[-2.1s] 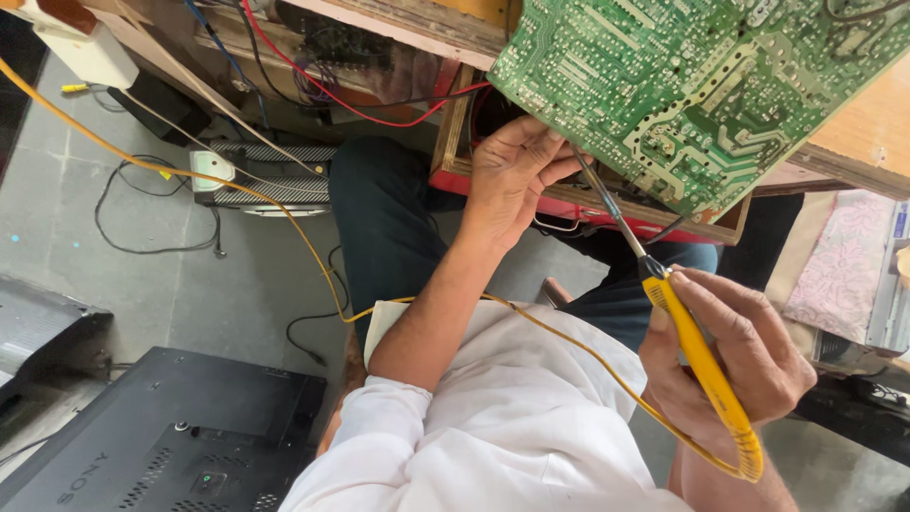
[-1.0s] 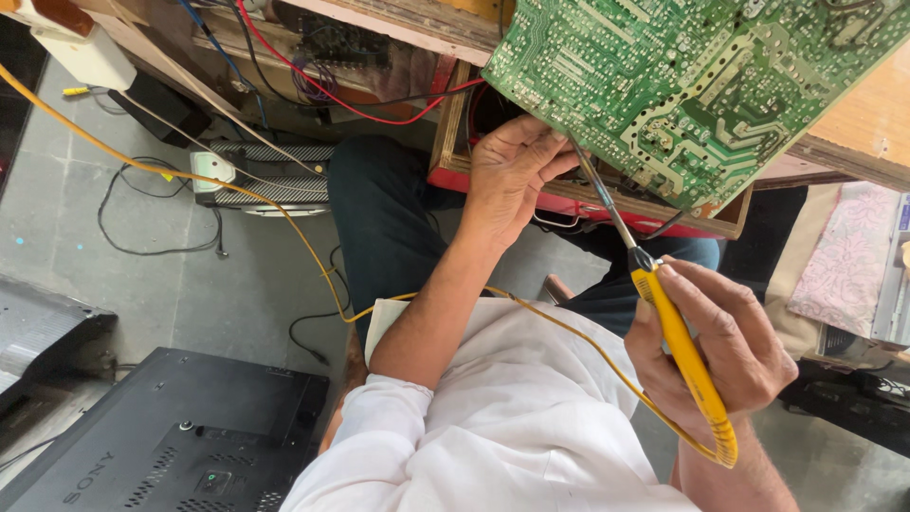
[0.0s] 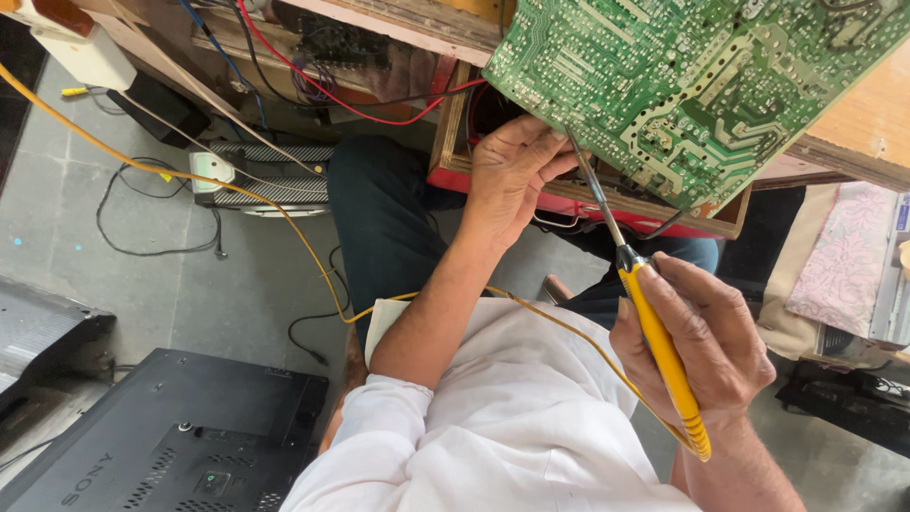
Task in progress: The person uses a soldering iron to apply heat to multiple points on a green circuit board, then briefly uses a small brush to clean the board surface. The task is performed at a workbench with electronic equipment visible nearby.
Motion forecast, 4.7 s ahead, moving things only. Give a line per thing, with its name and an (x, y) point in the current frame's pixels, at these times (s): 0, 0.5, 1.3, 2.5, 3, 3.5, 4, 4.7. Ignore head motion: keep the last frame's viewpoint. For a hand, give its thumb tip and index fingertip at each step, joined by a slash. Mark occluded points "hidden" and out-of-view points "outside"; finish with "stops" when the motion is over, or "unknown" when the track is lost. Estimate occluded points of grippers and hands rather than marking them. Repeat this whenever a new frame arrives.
yellow soldering iron: (636, 283) (653, 302) (747, 327) (790, 340) (800, 336) (794, 329) (738, 338) (757, 305)
left hand: (554, 137)/(563, 120) (548, 152)/(559, 136) (623, 163)/(628, 155) (679, 185)/(676, 179) (676, 180)/(673, 170) (656, 171)/(661, 164) (601, 176)/(608, 149) (558, 173)/(502, 115)
right hand: (629, 289)/(650, 263) (645, 313)/(667, 293) (735, 330)/(765, 312) (766, 351)/(815, 328) (774, 348)/(826, 324) (772, 341)/(817, 319) (733, 340)/(762, 326) (783, 309)/(758, 306)

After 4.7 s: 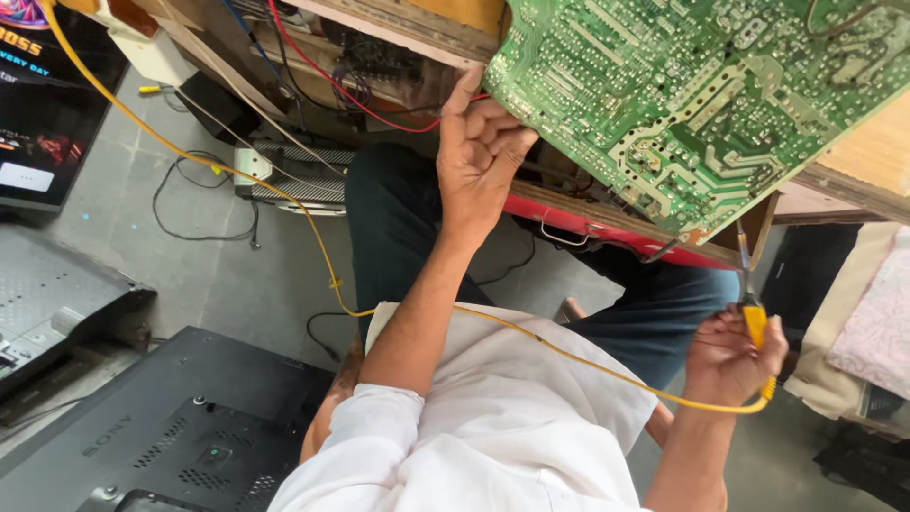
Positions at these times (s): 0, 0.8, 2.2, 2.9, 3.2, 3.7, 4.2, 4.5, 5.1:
yellow soldering iron: (754, 316) (638, 266) (604, 263) (795, 328) outside (889, 325) (686, 369) (602, 323) (560, 278)
left hand: (532, 134)/(480, 72) (511, 129)/(515, 111) (508, 135)/(519, 131) (491, 174)/(501, 139) (560, 264)/(551, 276) outside (475, 226)/(471, 225) (446, 131)/(434, 97) (452, 124)/(437, 83)
right hand: (781, 321)/(755, 317) (668, 284)/(662, 248) (618, 281)/(610, 250) (816, 384)/(850, 323) outside outside (676, 397)/(706, 369) (601, 332)/(607, 323) (561, 286)/(561, 273)

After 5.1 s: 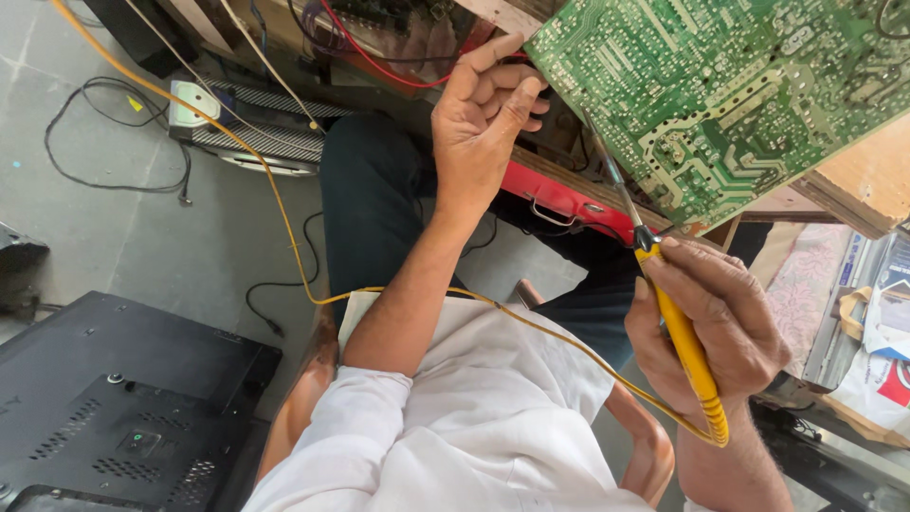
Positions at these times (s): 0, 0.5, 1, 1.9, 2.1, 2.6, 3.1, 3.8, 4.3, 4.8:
yellow soldering iron: (654, 263) (660, 259) (656, 254) (671, 266) (668, 263) (682, 266) (659, 246) (651, 240) (646, 243) (661, 250)
left hand: (528, 88)/(514, 40) (544, 91)/(527, 36) (548, 89)/(530, 39) (581, 105)/(557, 33) (592, 102)/(582, 40) (611, 107)/(612, 87) (590, 103)/(609, 84) (585, 97)/(597, 61) (582, 94)/(604, 36) (584, 98)/(607, 31)
right hand: (651, 271)/(661, 258) (655, 264)/(666, 250) (646, 262)/(659, 248) (701, 284)/(687, 255) (696, 281)/(680, 254) (710, 285)/(692, 257) (684, 262)/(670, 237) (679, 256)/(659, 230) (673, 261)/(654, 238) (683, 271)/(670, 244)

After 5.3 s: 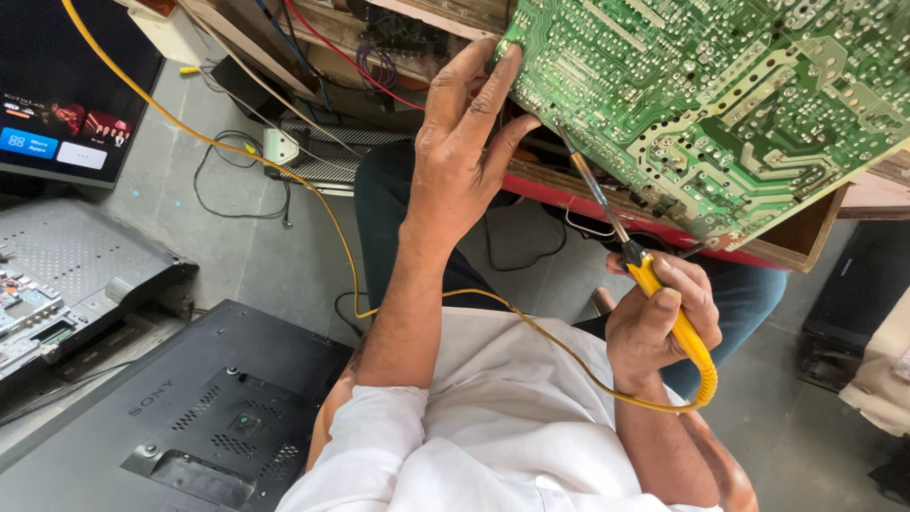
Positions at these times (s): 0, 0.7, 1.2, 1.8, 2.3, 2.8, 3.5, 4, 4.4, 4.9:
yellow soldering iron: (647, 274) (631, 277) (611, 309) (579, 309) (575, 307) stops
left hand: (535, 118)/(517, 54) (534, 115)/(517, 52) (525, 123)/(493, 57) (509, 127)/(467, 58) (512, 127)/(471, 61) (511, 129)/(468, 65) stops
right hand: (670, 300)/(661, 265) (636, 294)/(644, 264) (603, 313)/(614, 303) (574, 312)/(572, 302) (568, 311)/(563, 302) (565, 317)/(562, 307) (568, 316)/(568, 306) (566, 316)/(554, 312) stops

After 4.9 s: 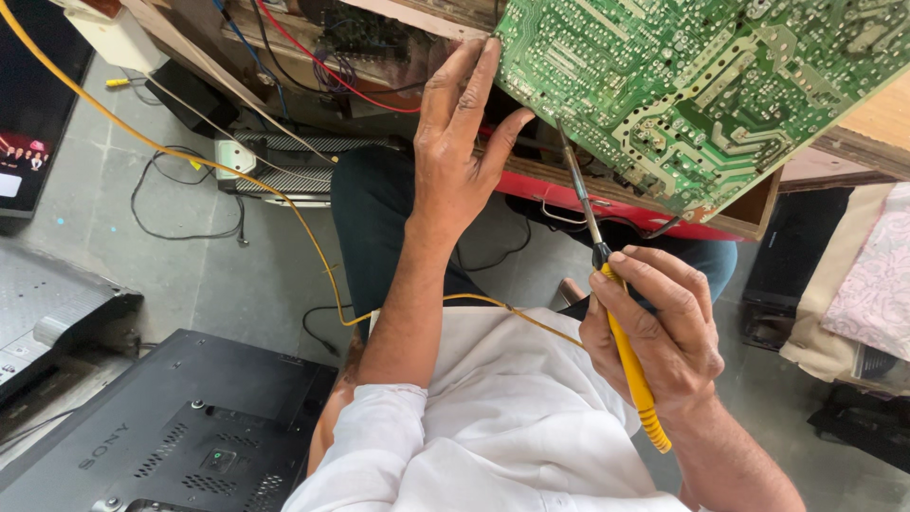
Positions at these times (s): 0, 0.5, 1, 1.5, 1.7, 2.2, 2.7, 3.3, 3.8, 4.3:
yellow soldering iron: (609, 279) (616, 273) (661, 253) (670, 266) (667, 261) (679, 252) (693, 236) (659, 263) (621, 276) (610, 274)
right hand: (597, 285)/(594, 277) (604, 281)/(613, 267) (663, 248)/(675, 240) (681, 261)/(689, 249) (680, 260)/(688, 245) (700, 257)/(694, 239) (732, 241)/(705, 228) (662, 266)/(674, 249) (605, 280)/(614, 265) (592, 281)/(598, 267)

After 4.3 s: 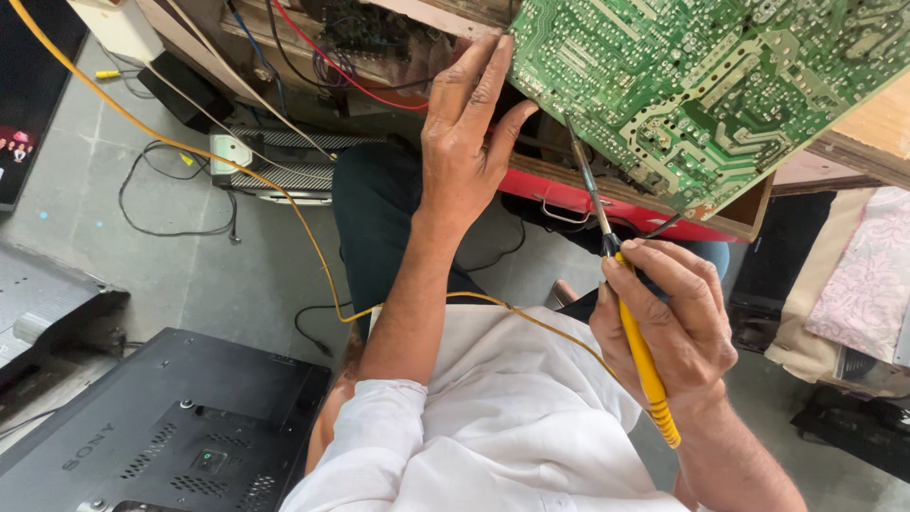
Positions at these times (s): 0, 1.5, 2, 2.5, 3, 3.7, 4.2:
yellow soldering iron: (619, 269) (581, 271) (656, 297) (620, 276) (618, 274) (620, 266) (609, 267)
left hand: (532, 104)/(508, 42) (520, 103)/(504, 47) (517, 103)/(490, 40) stops
right hand: (601, 276)/(608, 262) (570, 280)/(581, 264) (660, 304)/(645, 298) (629, 289)/(608, 280) (624, 283)/(605, 273) (619, 275)/(611, 258) (609, 276)/(599, 257)

